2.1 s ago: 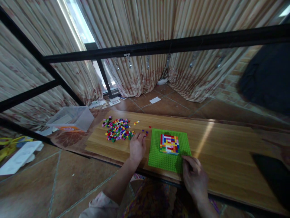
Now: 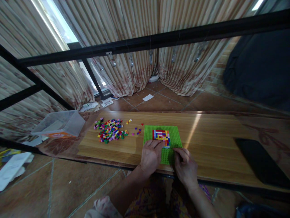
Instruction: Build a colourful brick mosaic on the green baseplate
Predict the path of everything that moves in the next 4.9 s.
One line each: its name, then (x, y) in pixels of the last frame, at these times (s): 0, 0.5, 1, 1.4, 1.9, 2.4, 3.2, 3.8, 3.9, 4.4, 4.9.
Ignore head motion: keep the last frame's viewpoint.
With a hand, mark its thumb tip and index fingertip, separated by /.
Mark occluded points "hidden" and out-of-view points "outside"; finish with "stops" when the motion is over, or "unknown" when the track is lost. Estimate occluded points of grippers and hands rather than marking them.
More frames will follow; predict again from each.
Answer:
left hand: (160, 147)/(166, 143) (162, 148)/(166, 144) (136, 139)/(138, 135) (137, 135)/(139, 135) (158, 148)/(162, 147) (164, 146)/(165, 144) (165, 146)/(165, 146) (162, 148)/(164, 143) (162, 149)/(164, 143) (163, 150)/(166, 144) (158, 150)/(160, 142)

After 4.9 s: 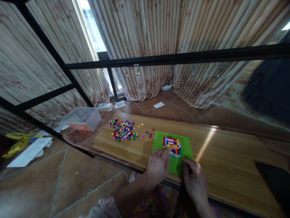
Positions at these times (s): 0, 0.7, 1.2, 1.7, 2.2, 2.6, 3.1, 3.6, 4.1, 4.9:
small indigo brick: (150, 134) (150, 134) (150, 134) (150, 134) (150, 134) (150, 134) (150, 134) (150, 134) (150, 134) (167, 151)
small dark magenta brick: (150, 137) (150, 136) (170, 144) hidden hidden hidden hidden hidden hidden hidden
left hand: (167, 157)/(170, 149) (149, 138)/(151, 139) (170, 150)/(170, 151) (170, 147)/(171, 148) (170, 148)/(172, 147) (171, 149)/(172, 152) (172, 150)/(173, 153) (161, 146)/(165, 147) (147, 136)/(150, 135) (166, 152)/(169, 151)

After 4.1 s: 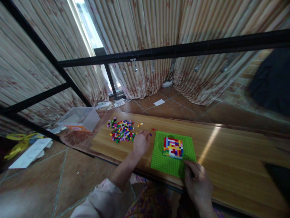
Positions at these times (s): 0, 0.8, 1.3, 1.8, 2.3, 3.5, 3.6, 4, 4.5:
small purple brick: (147, 132) (147, 132) (147, 132) (147, 132) (147, 132) (147, 132) (148, 133) (166, 149) (174, 152)
small indigo brick: (150, 134) (169, 152) (175, 150) hidden hidden hidden hidden hidden hidden
left hand: (147, 136)/(150, 135) (168, 154)/(171, 153) (173, 152)/(176, 152) (174, 153)/(176, 154) (173, 156)/(175, 155) (146, 133)/(149, 134) (147, 134)/(149, 135) (163, 152)/(166, 152) (174, 154)/(177, 154)

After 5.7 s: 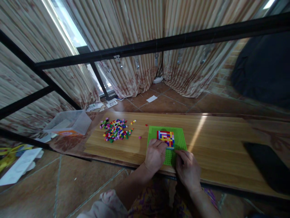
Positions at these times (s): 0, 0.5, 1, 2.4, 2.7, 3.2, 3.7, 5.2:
small pink brick: (140, 137) (140, 137) (138, 140) (164, 140) hidden hidden hidden hidden
left hand: (166, 146)/(168, 150) (151, 144)/(155, 142) (137, 140)/(140, 137) (163, 141)/(166, 142) (164, 142)/(166, 144) (163, 145)/(166, 145) (143, 129)/(147, 124) (164, 144)/(168, 144)

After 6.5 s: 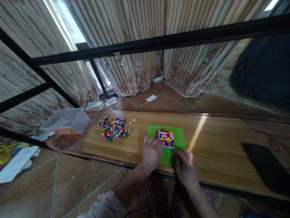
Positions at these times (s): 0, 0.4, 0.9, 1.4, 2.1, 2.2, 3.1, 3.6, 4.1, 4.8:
small orange brick: (131, 128) (131, 128) (131, 128) (131, 128) (163, 154) (163, 154) (162, 145) (163, 141) hidden hidden
left hand: (163, 145)/(167, 144) (163, 146)/(167, 145) (132, 133)/(134, 130) (132, 129)/(134, 130) (160, 145)/(165, 142) (158, 148)/(163, 145) (160, 150)/(164, 148) (161, 147)/(164, 141) (162, 146)/(164, 140) (164, 145)/(165, 148)

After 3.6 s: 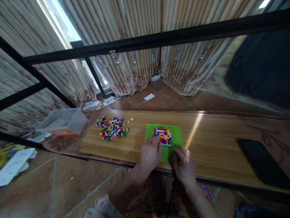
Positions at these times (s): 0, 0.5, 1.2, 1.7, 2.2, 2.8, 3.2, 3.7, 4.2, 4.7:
small white brick: (131, 119) (131, 119) (131, 119) (131, 119) (131, 119) (132, 119) (138, 125) (148, 136) (158, 138) (160, 138)
left hand: (159, 145)/(162, 139) (160, 144)/(162, 138) (162, 143)/(163, 145) (162, 143)/(162, 147) (141, 140)/(144, 139) (131, 120)/(133, 118) (135, 129)/(138, 130) (147, 138)/(151, 138) (158, 139)/(160, 140) (160, 138)/(161, 139)

